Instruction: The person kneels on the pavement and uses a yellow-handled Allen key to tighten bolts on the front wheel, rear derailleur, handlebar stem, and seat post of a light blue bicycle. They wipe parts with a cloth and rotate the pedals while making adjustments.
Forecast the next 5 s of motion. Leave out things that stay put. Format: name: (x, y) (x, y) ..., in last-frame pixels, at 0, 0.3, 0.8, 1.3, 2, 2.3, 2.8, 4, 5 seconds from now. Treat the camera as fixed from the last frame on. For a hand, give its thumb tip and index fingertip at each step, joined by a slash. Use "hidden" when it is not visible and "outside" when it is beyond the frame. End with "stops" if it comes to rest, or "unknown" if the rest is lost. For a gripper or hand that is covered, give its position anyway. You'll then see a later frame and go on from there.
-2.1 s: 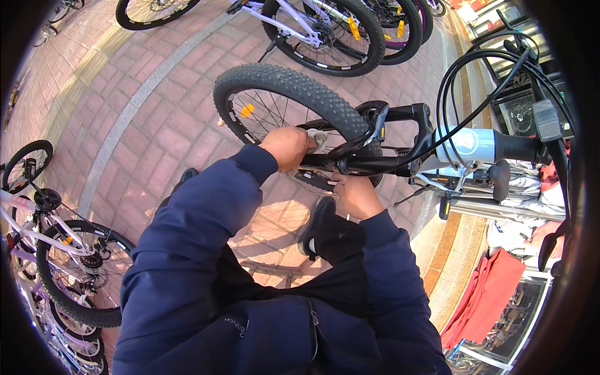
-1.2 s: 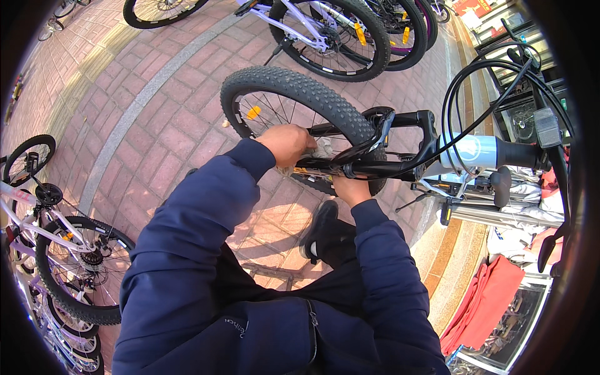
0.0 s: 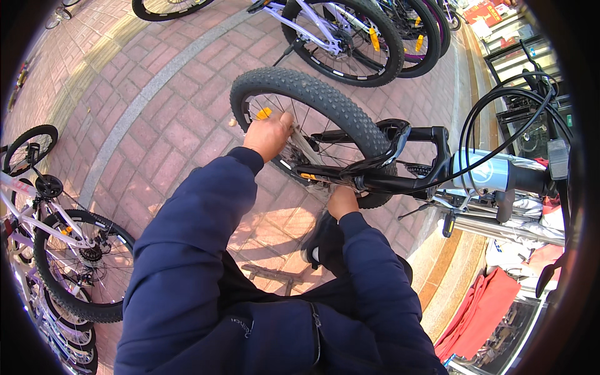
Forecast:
light blue bicycle: (466, 183) (468, 184) (473, 184) (472, 189) (455, 179) (460, 183) (461, 185) (456, 175) (463, 182)
beige cloth: (304, 150) (290, 153) (286, 156) (287, 159) (381, 206) (398, 246) (332, 223) (332, 149) (402, 215)
yellow-handled Allen key: (326, 199) (325, 200) (324, 203) (322, 205) (376, 247) (410, 275) (342, 261) (351, 240) (361, 231)
left hand: (289, 131)/(285, 124) (268, 136)/(261, 134) (260, 139)/(253, 139) (260, 141)/(255, 143) (272, 124)/(262, 123) (319, 224)/(320, 179) (330, 241)/(341, 223) (335, 166)/(327, 148) (349, 244)/(359, 227)
right hand: (332, 194)/(334, 195) (324, 194)/(327, 190) (319, 197)/(323, 195) (324, 195)/(324, 192) (414, 228)/(417, 230) (415, 258)/(409, 258) (335, 249)/(341, 239) (345, 235)/(346, 222) (414, 222)/(407, 222)

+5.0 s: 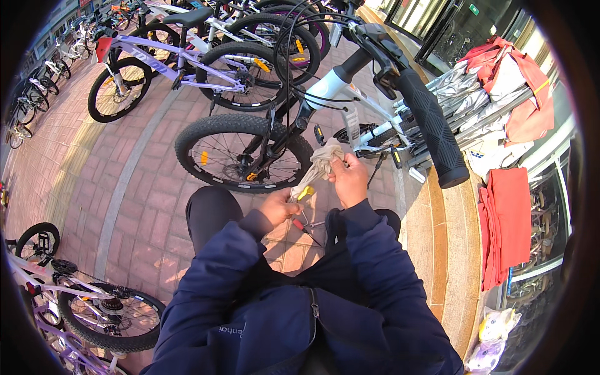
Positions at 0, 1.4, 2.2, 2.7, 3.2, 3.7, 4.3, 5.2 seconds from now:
light blue bicycle: (347, 108) (356, 83) (345, 100) (350, 93) (343, 99) (316, 91) (322, 106) (241, 106)
beige cloth: (323, 161) (324, 87) (361, 79) (327, 99) (343, 109) (320, 108) (296, 68) (298, 104)
yellow-handled Allen key: (305, 193) (289, 177) (271, 140) (270, 139) (268, 139) (250, 129) (201, 119) (136, 131)
left hand: (301, 207)/(303, 193) (295, 188)/(295, 186) (290, 155)/(266, 132) (289, 156)/(265, 134) (287, 154)/(263, 134) (271, 146)/(250, 129) (228, 132)/(208, 123) (161, 144)/(144, 139)
right hand: (330, 158)/(329, 163) (343, 107)/(333, 90) (363, 93)/(356, 74) (349, 112)/(342, 98) (341, 127)/(346, 105) (338, 95)/(346, 83) (294, 88)/(303, 66) (308, 117)/(305, 97)

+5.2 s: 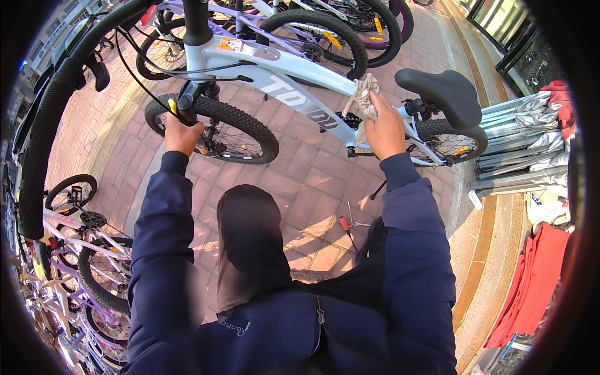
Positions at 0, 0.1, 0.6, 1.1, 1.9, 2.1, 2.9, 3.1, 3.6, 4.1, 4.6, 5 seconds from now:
light blue bicycle: (292, 92) (292, 94) (297, 96) (297, 96) (296, 99) (298, 99) (295, 101) (295, 102) (294, 102) (296, 103) stops
beige cloth: (363, 99) (363, 102) (385, 140) (366, 148) (326, 159) (359, 132) (378, 159) (372, 155) (393, 163) (362, 155) (398, 157) (416, 138)
yellow-handled Allen key: (173, 107) (173, 107) (181, 154) (280, 119) hidden hidden hidden hidden hidden hidden hidden hidden
left hand: (200, 122)/(183, 114) (199, 123)/(181, 116) (199, 151)/(196, 156) (287, 128)/(289, 134) (309, 116)/(303, 113) stops
right hand: (373, 118)/(372, 92) (371, 119)/(371, 92) (389, 155)/(391, 132) (371, 148)/(378, 140) (340, 156)/(338, 151) (361, 138)/(360, 130) (388, 159)/(386, 155) (373, 153)/(375, 148) (402, 163)/(407, 165) (367, 153)/(370, 155) (414, 156)/(412, 155) (415, 143)/(420, 137)

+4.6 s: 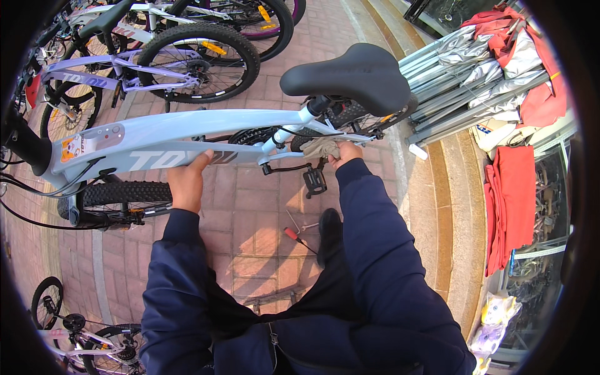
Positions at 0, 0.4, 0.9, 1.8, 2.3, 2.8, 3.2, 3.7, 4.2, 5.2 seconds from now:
beige cloth: (322, 147) (335, 125) (357, 133) (320, 135) (321, 123) (315, 114) (306, 112) (264, 183) (265, 179) (280, 212)
yellow-handled Allen key: hidden hidden hidden hidden hidden hidden hidden (254, 195) (267, 201) (290, 210)
left hand: (207, 153)/(199, 147) (206, 152)/(201, 149) (203, 153)/(196, 147) (206, 153)/(199, 148) (208, 153)/(202, 148) (208, 152)/(203, 148) (208, 150)/(204, 150) (251, 159)/(270, 175) (250, 171)/(266, 166) (293, 195)/(297, 186)
right hand: (339, 140)/(337, 139) (335, 131)/(339, 121) (363, 138)/(367, 133) (323, 129)/(326, 126) (328, 120)/(333, 113) (321, 125)/(326, 111) (301, 126)/(302, 111) (273, 189)/(266, 173) (263, 214)/(268, 208) (295, 189)/(296, 188)

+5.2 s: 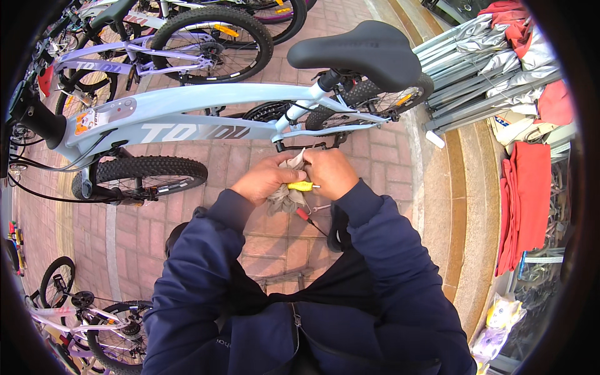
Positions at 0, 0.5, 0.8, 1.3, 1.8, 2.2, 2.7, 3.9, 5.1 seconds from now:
beige cloth: (289, 187) (287, 181) (294, 164) (316, 166) (322, 162) (325, 166) (327, 149) (328, 157) (329, 160)
yellow-handled Allen key: (300, 187) (300, 180) (309, 171) (331, 160) (336, 159) (335, 155) (337, 145) (341, 150) (345, 150)
left hand: (302, 170)/(307, 162) (303, 172)/(299, 171) (306, 168)/(302, 170) (325, 162)/(326, 164) (331, 160)/(332, 162) (334, 163)/(334, 168) (342, 154)/(332, 153) (334, 125)/(342, 133) (341, 127)/(342, 136)
right hand: (305, 165)/(307, 164) (308, 136)/(310, 136) (317, 124)/(314, 127) (327, 119)/(322, 127) (328, 118)/(323, 128) (328, 116)/(322, 127) (336, 124)/(334, 138) (350, 144)/(345, 143) (343, 157)/(364, 134)

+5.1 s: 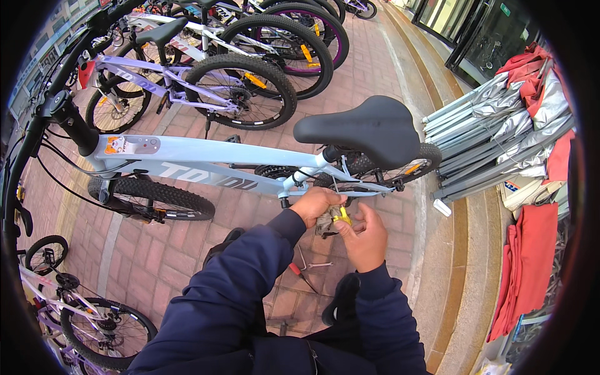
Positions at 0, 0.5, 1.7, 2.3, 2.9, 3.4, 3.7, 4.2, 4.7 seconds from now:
right hand: (339, 223)/(363, 202) (352, 212)/(367, 204) (342, 217)/(352, 209) (340, 217)/(357, 201) (334, 218)/(351, 202) (336, 216)/(356, 201) (331, 223)/(348, 206) (334, 217)/(357, 199) (337, 216)/(340, 213)

